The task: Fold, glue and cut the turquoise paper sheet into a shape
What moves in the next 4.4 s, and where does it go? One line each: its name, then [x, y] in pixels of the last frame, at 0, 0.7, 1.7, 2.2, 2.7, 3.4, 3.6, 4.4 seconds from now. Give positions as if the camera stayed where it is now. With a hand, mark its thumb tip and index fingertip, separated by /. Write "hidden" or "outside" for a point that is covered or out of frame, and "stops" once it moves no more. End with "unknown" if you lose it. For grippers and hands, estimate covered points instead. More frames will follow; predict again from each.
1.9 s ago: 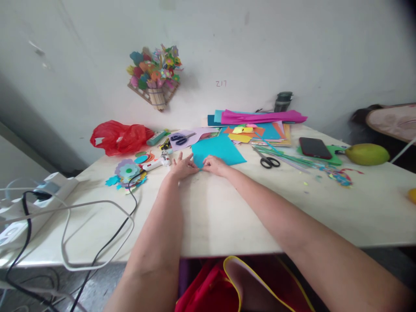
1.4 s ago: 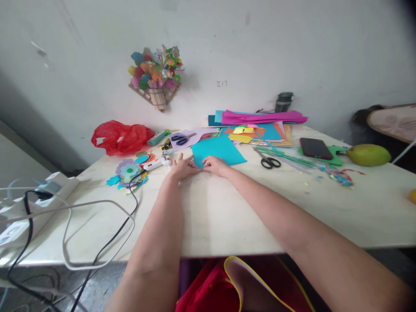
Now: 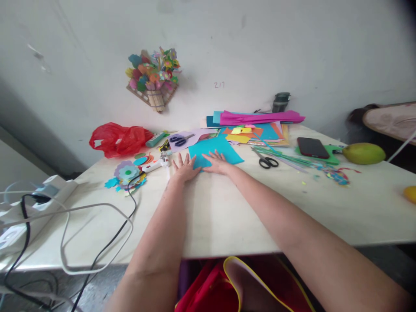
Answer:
turquoise paper sheet: [214, 150] [212, 154] [213, 153] [213, 153] [221, 141] [236, 121] [230, 137] [225, 148]
left hand: [201, 168]/[195, 157] [202, 169]/[195, 159] [204, 163]/[201, 157] [209, 167]/[208, 159] [208, 167]/[208, 160] [185, 156]/[183, 156] [175, 162]/[166, 159] [160, 164]/[157, 166]
right hand: [203, 170]/[203, 155] [231, 163]/[229, 153] [234, 160]/[235, 154] [233, 155]/[236, 155] unknown

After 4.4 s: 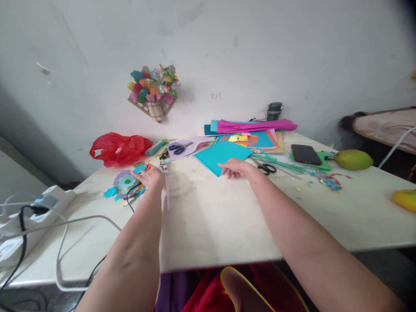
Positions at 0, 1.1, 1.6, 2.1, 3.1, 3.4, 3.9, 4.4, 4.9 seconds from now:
turquoise paper sheet: [222, 156] [230, 153] [230, 153] [217, 156] [223, 196] [222, 195] [224, 190] stops
white hot glue gun: [156, 172] [207, 144] [227, 145] [229, 148] [220, 152] [218, 155] [216, 151] [219, 152] [219, 152]
left hand: [159, 172]/[156, 175] [207, 151]/[199, 144] [209, 159]/[205, 155] [212, 170]/[208, 169] [195, 169]/[193, 171] [195, 172]/[194, 172] [192, 166]/[192, 166] [191, 170]/[189, 171] [189, 176]/[190, 175]
right hand: [217, 165]/[223, 175] [209, 156]/[205, 151] [220, 148]/[219, 148] [224, 150]/[223, 149] [211, 156]/[212, 156] [210, 158]/[211, 157] [208, 153]/[210, 153] [212, 153]/[214, 155] [212, 153]/[214, 154]

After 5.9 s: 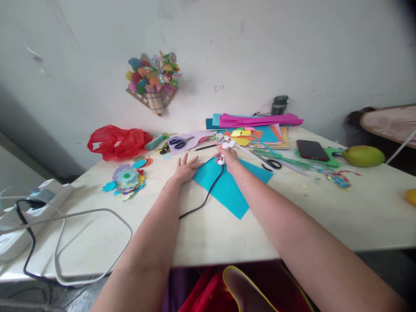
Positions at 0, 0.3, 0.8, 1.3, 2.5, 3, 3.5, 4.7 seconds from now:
left hand: [196, 169]/[203, 163] [204, 166]/[205, 167] [206, 166]/[206, 163] [199, 166]/[206, 160] stops

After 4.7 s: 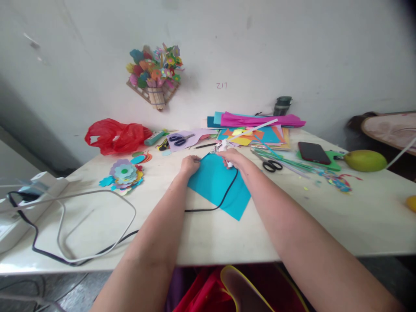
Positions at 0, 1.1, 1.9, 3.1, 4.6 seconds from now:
left hand: [198, 164]/[201, 160] [197, 164]/[201, 160] [197, 164]/[201, 160] [197, 164]/[199, 160] [189, 165]/[187, 165]

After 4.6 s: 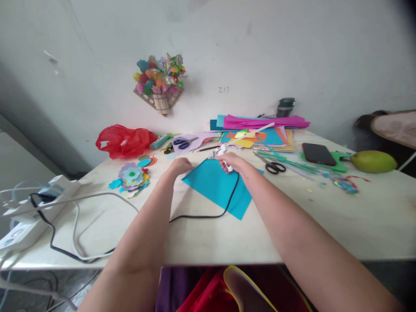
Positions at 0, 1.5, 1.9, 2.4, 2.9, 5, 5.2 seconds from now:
white hot glue gun: [221, 154] [219, 153] [218, 153] [215, 155] [216, 155] [211, 157] [210, 156]
left hand: [193, 168]/[191, 167] [186, 174]/[187, 173] [186, 174]/[188, 173] [185, 173]/[187, 173] [186, 173]/[188, 172] [183, 175]/[183, 174] [183, 175]/[183, 173]
right hand: [215, 158]/[220, 162] [212, 156]/[218, 161] [211, 158]/[217, 162] [208, 160]/[215, 162] [208, 159]/[215, 163] [203, 158]/[211, 166] [202, 159]/[211, 166]

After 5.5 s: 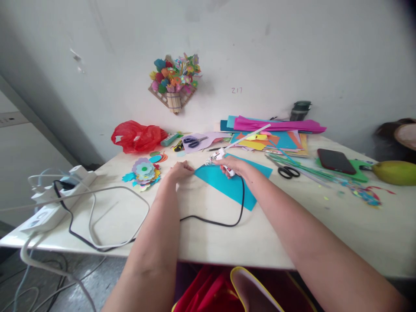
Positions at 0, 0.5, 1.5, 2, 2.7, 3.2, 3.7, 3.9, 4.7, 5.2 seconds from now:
white hot glue gun: [220, 157] [218, 158] [216, 158] [214, 158] [212, 159] [210, 159] [215, 156] [222, 151] [236, 150] [233, 151]
left hand: [192, 174]/[192, 172] [194, 173]/[193, 171] [191, 173]/[191, 171] [192, 172]/[191, 170] [189, 173]/[190, 171] [189, 172]/[190, 170] [189, 173]/[190, 170] [186, 169]/[189, 166] [201, 166]/[198, 160] [205, 165]/[202, 160]
right hand: [211, 160]/[221, 166] [210, 162]/[220, 167] [208, 162]/[218, 167] [206, 164]/[216, 169] [204, 165]/[214, 170] [203, 165]/[213, 170] [208, 159]/[213, 167] [214, 154]/[217, 161] [227, 153]/[227, 157] [224, 153]/[224, 156]

